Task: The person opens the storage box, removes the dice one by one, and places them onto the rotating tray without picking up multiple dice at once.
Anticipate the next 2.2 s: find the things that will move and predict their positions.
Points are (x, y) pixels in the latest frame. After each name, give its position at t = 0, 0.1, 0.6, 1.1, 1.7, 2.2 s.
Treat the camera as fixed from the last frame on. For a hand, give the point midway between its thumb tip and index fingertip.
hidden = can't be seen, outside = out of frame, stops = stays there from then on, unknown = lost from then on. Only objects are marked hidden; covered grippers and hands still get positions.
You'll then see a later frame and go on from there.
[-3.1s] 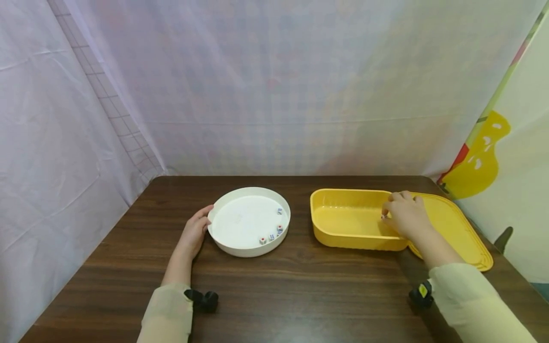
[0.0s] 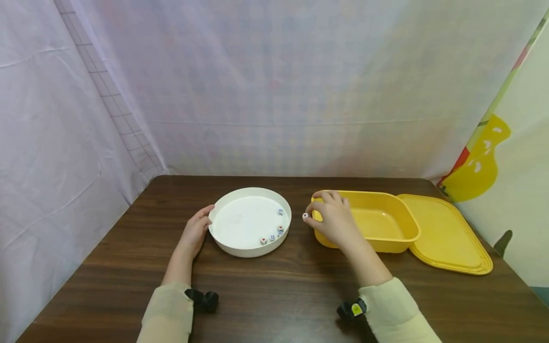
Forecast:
small white die: (305, 216) (303, 216) (293, 218) (280, 219) (275, 223) (272, 231)
right hand: (313, 216) (310, 217) (301, 218) (289, 220) (283, 223) (283, 224)

